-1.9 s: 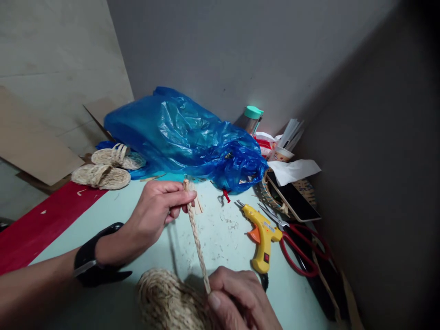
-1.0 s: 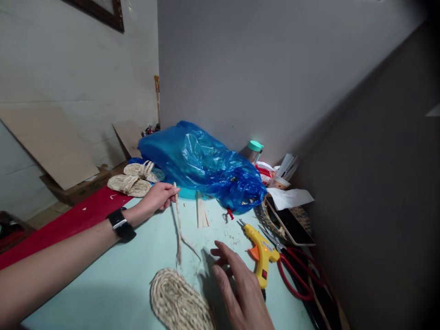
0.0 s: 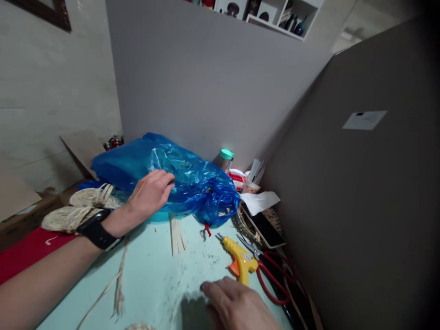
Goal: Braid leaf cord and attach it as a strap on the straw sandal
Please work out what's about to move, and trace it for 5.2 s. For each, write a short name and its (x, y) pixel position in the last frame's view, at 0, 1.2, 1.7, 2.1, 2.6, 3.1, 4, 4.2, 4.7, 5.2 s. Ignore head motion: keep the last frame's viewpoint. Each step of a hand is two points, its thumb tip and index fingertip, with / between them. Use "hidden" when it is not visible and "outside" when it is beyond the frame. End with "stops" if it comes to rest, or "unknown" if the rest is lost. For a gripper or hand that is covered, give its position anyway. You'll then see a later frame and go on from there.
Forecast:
blue plastic bag: (168, 176) (164, 163) (160, 159) (160, 159) (161, 160) (163, 165) (163, 166) stops
dried corn husk leaf: hidden hidden hidden hidden hidden hidden hidden hidden (215, 180) (240, 166)
left hand: (174, 184)/(174, 185) (191, 174)/(205, 169) (200, 155)/(200, 149) (197, 150)/(206, 147) (198, 154)/(205, 150) (203, 172)/(207, 160) (194, 183)/(203, 172) (196, 184)/(207, 172) (205, 183)/(205, 178) (201, 182)/(201, 175)

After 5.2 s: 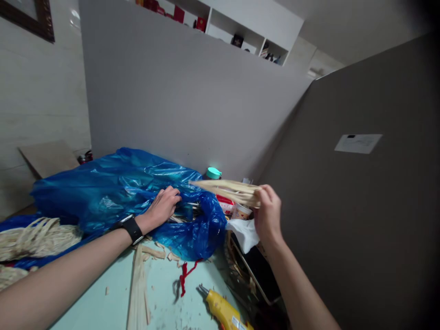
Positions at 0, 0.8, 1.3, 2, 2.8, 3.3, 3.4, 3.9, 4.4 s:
dried corn husk leaf: (227, 191) (210, 214) outside outside hidden outside outside outside outside
left hand: (182, 207)/(183, 199) (171, 244)/(180, 238) (185, 255)/(185, 250) outside outside outside outside/(201, 329) outside outside
right hand: (253, 191)/(253, 196) (260, 220)/(256, 218) (243, 291)/(233, 268) outside/(208, 314) outside outside outside outside outside

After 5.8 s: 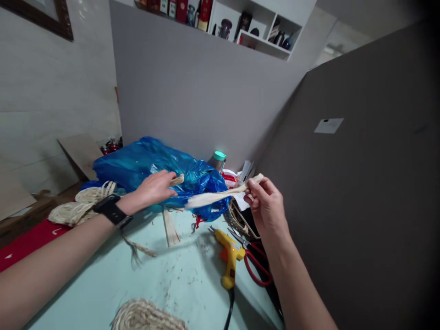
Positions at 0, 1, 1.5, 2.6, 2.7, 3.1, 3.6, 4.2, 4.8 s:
dried corn husk leaf: (176, 181) (169, 157) hidden (163, 204) (164, 215) (194, 257) (200, 249) (204, 246) (204, 247)
left hand: (178, 185)/(177, 179) (169, 161)/(166, 165) unknown
right hand: (248, 181)/(253, 181) (190, 176)/(189, 177) (195, 169)/(195, 168) (194, 195)/(195, 191) (201, 193)/(196, 192) (215, 228)/(212, 235) (211, 239)/(210, 228) (206, 241)/(202, 225) (202, 239)/(198, 232)

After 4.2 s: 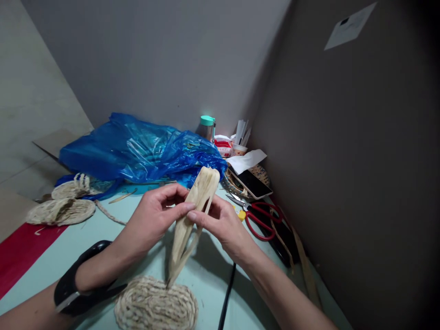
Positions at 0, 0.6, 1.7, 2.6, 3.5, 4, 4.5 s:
dried corn husk leaf: (190, 220) (192, 220) (190, 231) (201, 211) (211, 209) (188, 219) (181, 217)
left hand: (197, 203)/(195, 204) (198, 209)/(194, 206) (200, 206)/(196, 203) (201, 207)/(196, 207) (190, 202)/(202, 198) (193, 195)/(190, 199) (187, 187)/(187, 191)
right hand: (189, 214)/(186, 198) (188, 212)/(185, 206) (195, 209)/(188, 208) (201, 198)/(199, 197) (206, 193)/(202, 200) (185, 212)/(186, 226) (180, 222)/(185, 226)

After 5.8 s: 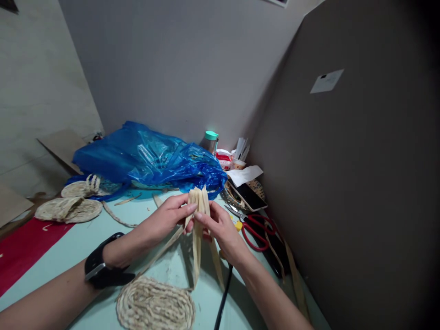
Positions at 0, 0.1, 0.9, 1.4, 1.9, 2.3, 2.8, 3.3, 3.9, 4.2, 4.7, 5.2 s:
dried corn husk leaf: (199, 227) (198, 229) (196, 222) (193, 223) (187, 227) (189, 230) (192, 226) (203, 210) (203, 238) (204, 240) (196, 228) (182, 223)
left hand: (207, 204)/(201, 216) (208, 205)/(200, 217) (199, 198)/(191, 215) (203, 207)/(202, 208) (197, 214)/(206, 207) (201, 219)/(216, 200) (203, 205)/(203, 219) (201, 208)/(208, 213) (199, 210)/(206, 217) (209, 221)/(206, 221) (201, 210)/(200, 225) (207, 198)/(201, 198)
right hand: (197, 211)/(195, 210) (194, 214)/(194, 211) (197, 214)/(197, 218) (199, 210)/(199, 216) (200, 211)/(198, 216) (203, 209)/(199, 213) (203, 211)/(202, 219) (206, 210)/(203, 207) (204, 215)/(198, 195) (206, 215)/(201, 191) (202, 217)/(197, 190) (197, 207)/(190, 194)

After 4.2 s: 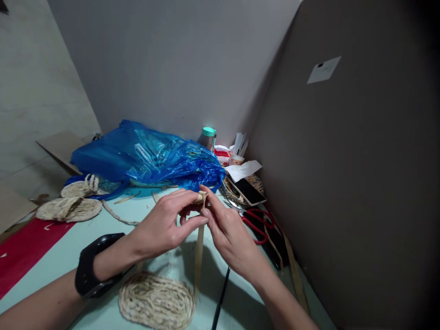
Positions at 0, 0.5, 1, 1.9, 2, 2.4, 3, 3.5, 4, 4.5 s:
dried corn husk leaf: (201, 234) (193, 222) (178, 218) (177, 222) (177, 222) (180, 225) (193, 216) (207, 201) (205, 234) (204, 234)
left hand: (205, 215)/(203, 216) (197, 205)/(197, 220) (202, 193)/(197, 193) (188, 194)/(198, 198) (188, 194)/(197, 199) (190, 196)/(197, 200) (191, 204)/(193, 210) (205, 225)/(210, 223) (202, 198)/(203, 210) (203, 203)/(201, 213)
right hand: (203, 210)/(197, 186) (198, 212)/(194, 186) (192, 202)/(186, 190) (194, 193)/(190, 209) (194, 194)/(190, 210) (194, 199)/(185, 209) (203, 191)/(193, 191) (207, 187)/(198, 196) (199, 194)/(192, 179) (199, 202)/(190, 190)

